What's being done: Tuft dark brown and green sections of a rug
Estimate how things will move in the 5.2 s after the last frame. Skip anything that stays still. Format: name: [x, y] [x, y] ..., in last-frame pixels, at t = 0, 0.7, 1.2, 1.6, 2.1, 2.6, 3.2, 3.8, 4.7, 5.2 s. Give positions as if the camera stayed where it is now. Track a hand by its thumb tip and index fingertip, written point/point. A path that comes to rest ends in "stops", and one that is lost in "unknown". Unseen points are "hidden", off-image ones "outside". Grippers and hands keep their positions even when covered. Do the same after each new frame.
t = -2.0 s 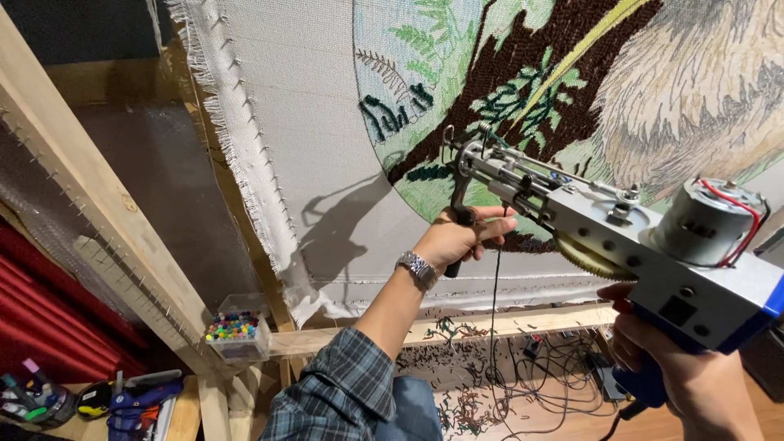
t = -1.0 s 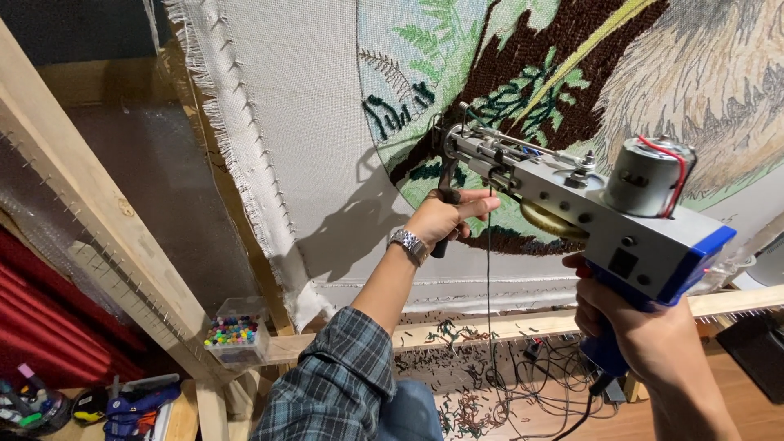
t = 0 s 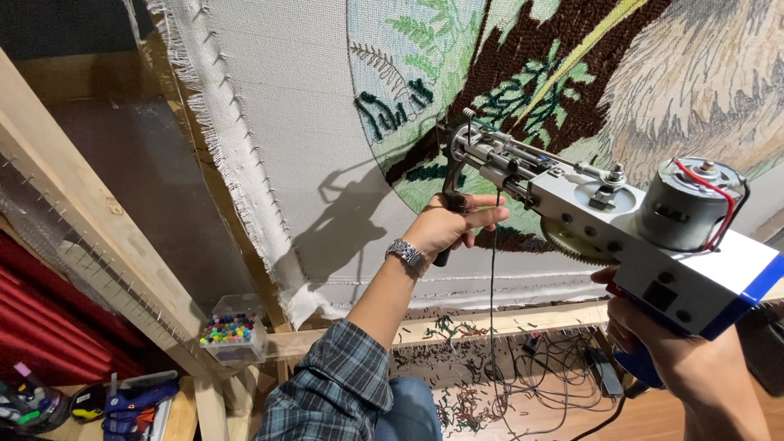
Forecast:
silver and blue tufting gun: [625, 243] [578, 209] [576, 187] [567, 193] [573, 196] [574, 175] [628, 201] [683, 223] [635, 199] [578, 197]
left hand: [504, 215]/[504, 201] [494, 195]/[497, 189] [471, 181]/[467, 188] [460, 168]/[465, 192] [475, 177]/[472, 189] [482, 174]/[473, 174] [503, 190]/[506, 180] [531, 221]/[529, 222] [511, 219]/[509, 217] [502, 190]/[500, 189]
right hand: [611, 299]/[597, 281] [583, 275]/[595, 253] [554, 255]/[554, 244] [546, 259]/[544, 253] [556, 264]/[549, 252] [555, 250]/[553, 242] [610, 277]/[599, 254] [659, 302]/[639, 282] [621, 279]/[605, 262] [565, 271]/[562, 252]

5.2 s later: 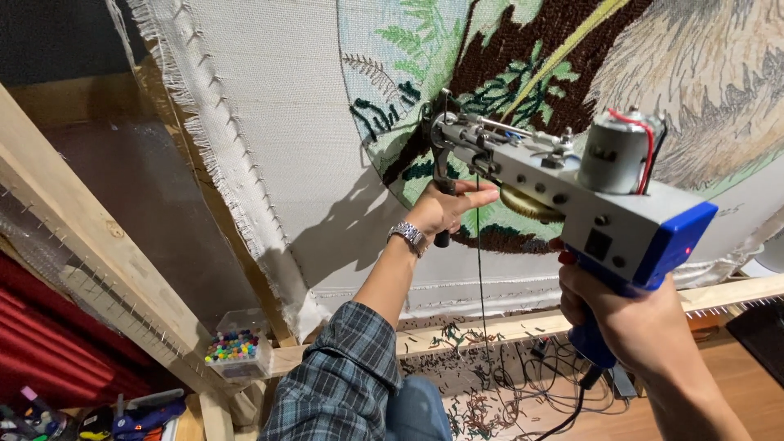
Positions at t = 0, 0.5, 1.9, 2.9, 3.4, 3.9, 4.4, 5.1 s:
silver and blue tufting gun: [572, 200] [630, 231] [577, 192] [589, 178] [630, 203] [692, 223] [652, 206] [568, 190]
left hand: [497, 195]/[495, 194] [516, 219]/[517, 210] [484, 191]/[477, 185] [486, 184]/[481, 180] [498, 190]/[505, 184] [533, 220]/[534, 222] [521, 226]/[521, 218] [500, 187]/[488, 178]
right hand: [563, 275]/[559, 255] [615, 305]/[603, 282] [566, 264]/[554, 250] [575, 252]/[568, 246] [611, 280]/[592, 253] [679, 312]/[648, 277] [642, 291]/[617, 267] [579, 269]/[585, 228]

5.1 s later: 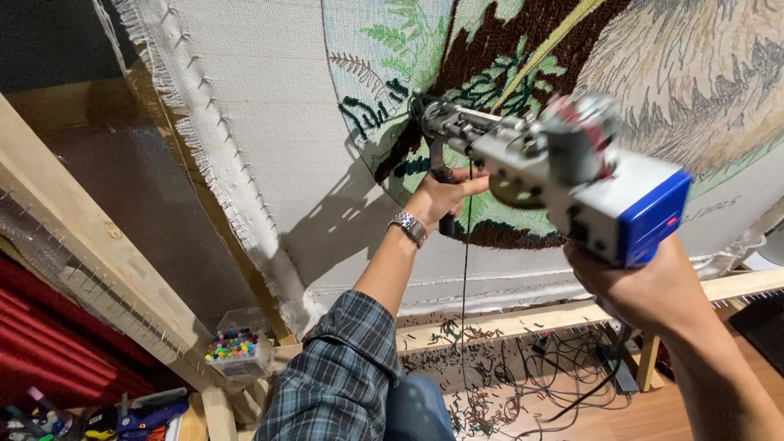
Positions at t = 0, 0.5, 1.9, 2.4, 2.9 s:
silver and blue tufting gun: [557, 184] [567, 176] [625, 204] [564, 180] [568, 185]
left hand: [492, 181]/[480, 174] [478, 181]/[477, 173] [505, 214]/[507, 207] [489, 184]/[489, 179] [486, 182]/[484, 173]
right hand: [567, 261]/[573, 220] [560, 251]/[559, 240] [615, 284]/[591, 258] [558, 256]/[547, 235] [559, 256]/[547, 235]

